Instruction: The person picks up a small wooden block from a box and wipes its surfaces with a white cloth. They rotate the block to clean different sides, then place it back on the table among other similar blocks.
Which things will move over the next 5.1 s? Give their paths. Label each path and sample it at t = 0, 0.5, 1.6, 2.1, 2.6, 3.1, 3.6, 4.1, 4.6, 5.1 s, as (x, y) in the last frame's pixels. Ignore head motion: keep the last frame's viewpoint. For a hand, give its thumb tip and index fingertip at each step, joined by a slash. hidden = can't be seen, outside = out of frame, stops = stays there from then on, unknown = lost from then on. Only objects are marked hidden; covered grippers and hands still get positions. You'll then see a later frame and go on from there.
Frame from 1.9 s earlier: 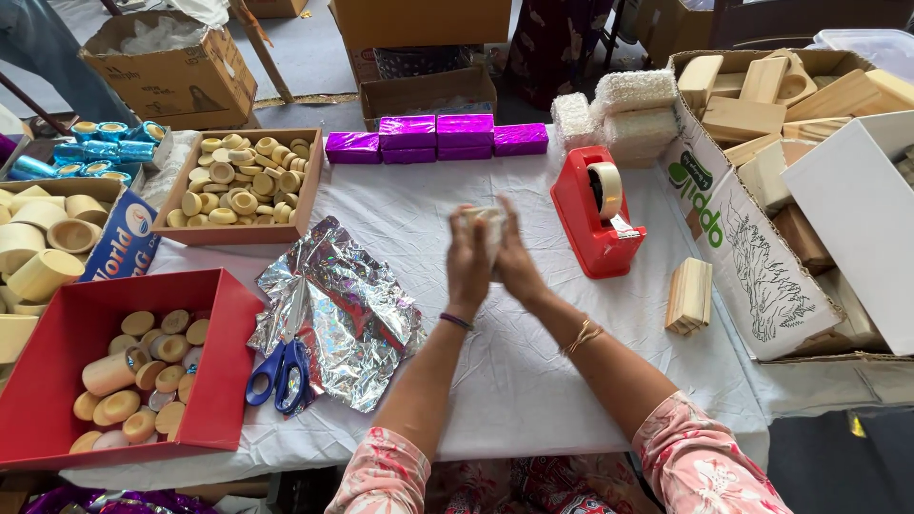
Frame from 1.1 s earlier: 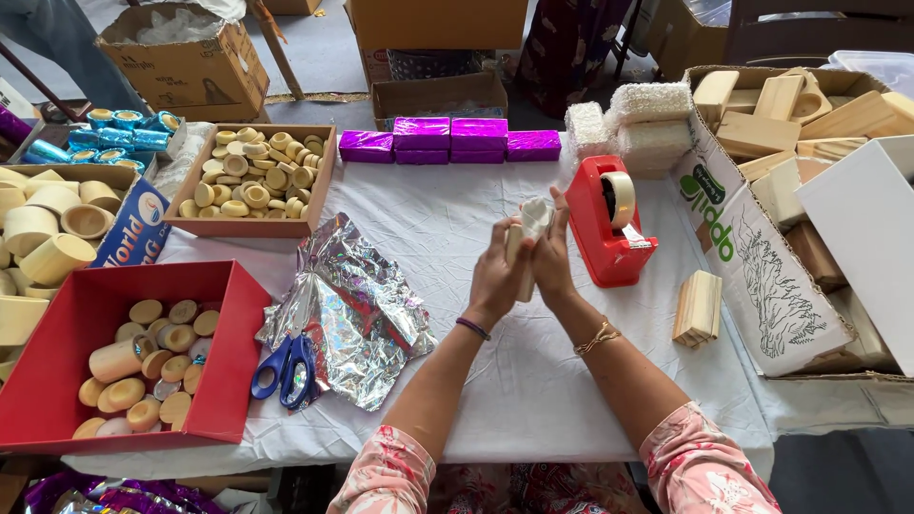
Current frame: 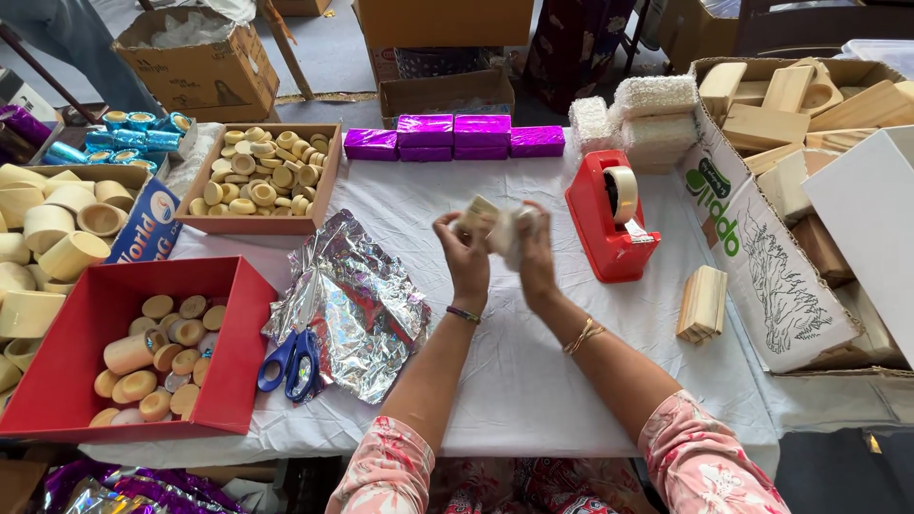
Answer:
small wooden block: (481, 224) (525, 247) (484, 219) (485, 225) (519, 247) (526, 253) (476, 221) (508, 246) (505, 243) (462, 225)
white cloth: (510, 237) (532, 215) (489, 248) (492, 241) (526, 228) (543, 211) (515, 236) (522, 216) (521, 227) (481, 254)
left hand: (477, 218)/(461, 211) (535, 250)/(525, 243) (472, 217)/(466, 190) (483, 224)/(467, 194) (512, 236)/(502, 208) (516, 235)/(510, 208) (472, 217)/(447, 205) (513, 232)/(507, 229) (496, 225)/(489, 208) (443, 210)/(454, 203)
right hand: (524, 220)/(523, 201) (545, 211)/(541, 193) (493, 247)/(502, 205) (497, 236)/(511, 200) (531, 213)/(551, 181) (545, 208)/(552, 183) (508, 232)/(517, 205) (531, 224)/(535, 188) (513, 227)/(539, 187) (480, 257)/(491, 213)

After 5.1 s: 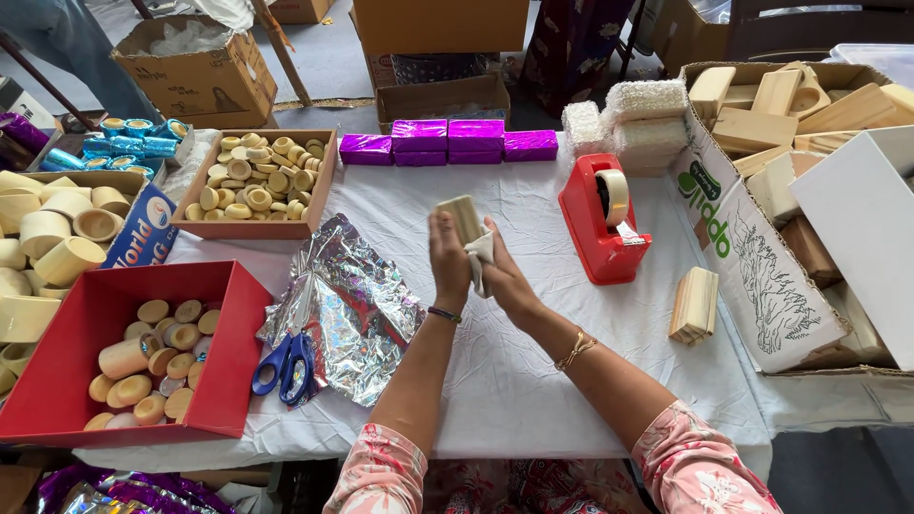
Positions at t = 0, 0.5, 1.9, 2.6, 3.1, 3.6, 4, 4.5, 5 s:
small wooden block: (461, 228) (462, 230) (469, 233) (514, 259) (493, 251) (483, 237) (468, 233) stops
white cloth: (480, 257) (481, 260) (485, 257) (522, 243) (508, 248) (495, 251) (485, 265) (478, 269) (482, 261)
left hand: (442, 214)/(453, 207) (447, 216)/(456, 214) (469, 227)/(454, 214) (498, 234)/(497, 234) (497, 241)/(486, 221) (466, 223)/(468, 214) (447, 218)/(449, 207) (434, 216)/(440, 205) (448, 214)/(450, 206)
right hand: (478, 260)/(489, 217) (485, 254)/(480, 232) (490, 249)/(480, 246) (525, 225)/(513, 219) (513, 230)/(502, 221) (502, 240)/(489, 236) (486, 257)/(480, 236) stops

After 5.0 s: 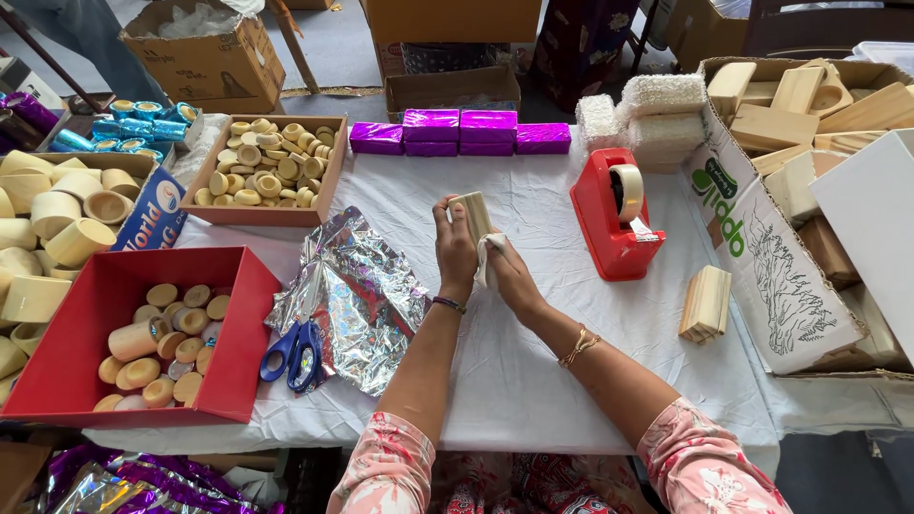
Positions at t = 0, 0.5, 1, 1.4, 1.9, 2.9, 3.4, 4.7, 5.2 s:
small wooden block: (473, 226) (465, 224) (497, 211) (519, 231) (520, 227) (510, 256) (483, 237) (472, 230) (470, 230)
white cloth: (488, 254) (490, 258) (520, 239) (548, 224) (541, 219) (514, 238) (491, 248) (482, 265) (483, 264)
left hand: (455, 205)/(458, 197) (439, 210)/(441, 203) (499, 215)/(469, 199) (525, 249)/(510, 224) (522, 235)/(520, 223) (493, 225)/(503, 226) (462, 216)/(472, 214) (444, 204)/(456, 204) (438, 209)/(447, 208)
right hand: (493, 245)/(486, 224) (490, 251)/(491, 217) (528, 226)/(518, 215) (548, 217)/(533, 205) (544, 215)/(545, 189) (510, 232)/(515, 196) (495, 238)/(494, 205) (489, 244)/(485, 215) (489, 248)/(488, 223)

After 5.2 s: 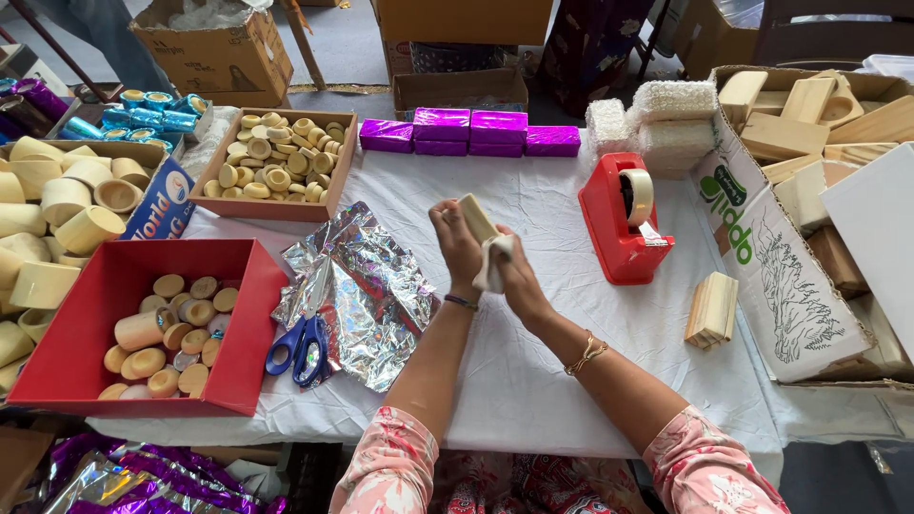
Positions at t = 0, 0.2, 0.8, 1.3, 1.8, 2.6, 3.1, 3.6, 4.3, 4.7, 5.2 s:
small wooden block: (478, 228) (519, 218) (513, 212) (517, 229) (495, 216) (495, 218) (517, 242) (533, 237) (531, 240) (519, 229) (496, 213)
white cloth: (491, 263) (552, 226) (533, 225) (531, 227) (509, 249) (526, 239) (550, 225) (562, 213) (547, 229) (535, 231) (506, 243)
left hand: (447, 206)/(455, 206) (502, 209)/(488, 206) (509, 213)/(511, 212) (517, 222)/(513, 222) (487, 206)/(488, 207) (489, 211)/(466, 199) (527, 241)/(510, 238) (525, 223)/(528, 228) (531, 228)/(515, 213) (507, 222)/(499, 216) (479, 206)/(485, 203)
right hand: (497, 247)/(497, 222) (563, 212)/(551, 198) (541, 220)/(533, 202) (542, 219)/(533, 205) (519, 235)/(518, 212) (531, 227)/(523, 211) (549, 219)/(537, 204) (573, 204)/(562, 185) (561, 213)/(539, 214) (541, 216)/(521, 222) (514, 228)/(503, 222)

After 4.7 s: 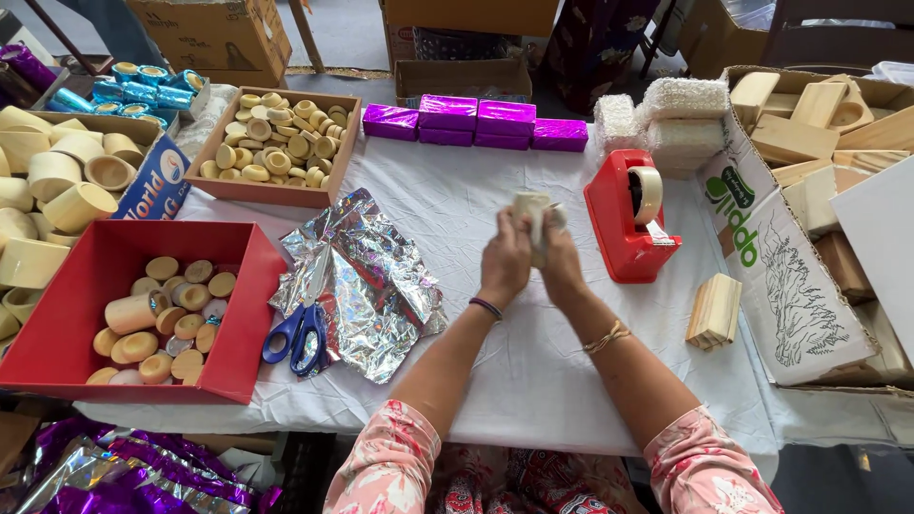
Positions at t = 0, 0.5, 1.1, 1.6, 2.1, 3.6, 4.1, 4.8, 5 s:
small wooden block: (531, 223) (509, 205) (542, 232) (523, 218) (538, 234) (527, 227) (508, 214) (535, 229) (534, 213)
white cloth: (547, 226) (518, 236) (567, 216) (550, 219) (564, 213) (537, 233) (525, 244) (576, 216) (581, 215)
left hand: (520, 215)/(511, 207) (492, 196)/(498, 193) (534, 217)/(526, 202) (505, 202)/(515, 201) (531, 223)/(520, 206) (520, 219)/(509, 212) (501, 207)/(493, 203) (522, 207)/(514, 216) (506, 205)/(503, 206)
right hand: (555, 211)/(533, 215) (527, 221)/(514, 214) (563, 207)/(558, 193) (543, 214)/(539, 198) (560, 206)/(557, 190) (541, 220)/(533, 210) (523, 229)/(511, 223) (570, 208)/(564, 190) (592, 204)/(587, 183)

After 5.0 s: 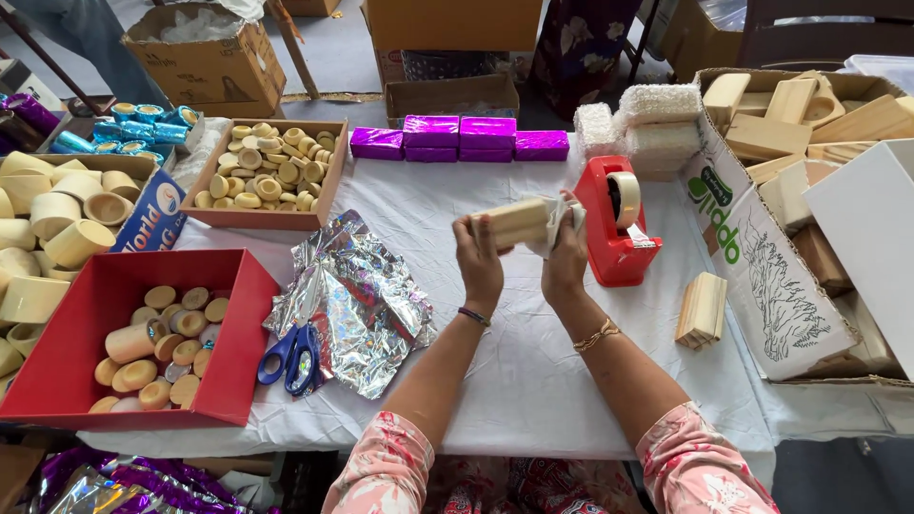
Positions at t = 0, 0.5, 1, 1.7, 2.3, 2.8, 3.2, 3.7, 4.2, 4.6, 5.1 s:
small wooden block: (514, 224) (508, 237) (534, 247) (514, 238) (476, 229) (482, 236) (484, 236) (476, 236) (479, 235) stops
white cloth: (560, 223) (518, 235) (556, 218) (531, 235) (495, 261) (490, 258) (493, 256) (488, 256) (483, 264) (484, 262) (475, 272)
left hand: (485, 218)/(484, 219) (499, 234)/(506, 236) (533, 235)/(526, 245) (515, 230)/(503, 230) (473, 215)/(482, 211) (474, 216)/(504, 217) (481, 214)/(509, 220) (469, 211)/(500, 212) (471, 211)/(500, 222) (473, 210)/(503, 219) (470, 218)/(495, 220)
right hand: (568, 211)/(563, 192) (522, 224)/(530, 197) (552, 215)/(540, 200) (541, 224)/(520, 226) (498, 249)/(496, 218) (494, 255)/(498, 208) (504, 250)/(505, 207) (495, 262)/(492, 215) (488, 259)/(487, 215) (493, 255)/(498, 210) (477, 266)/(477, 221)

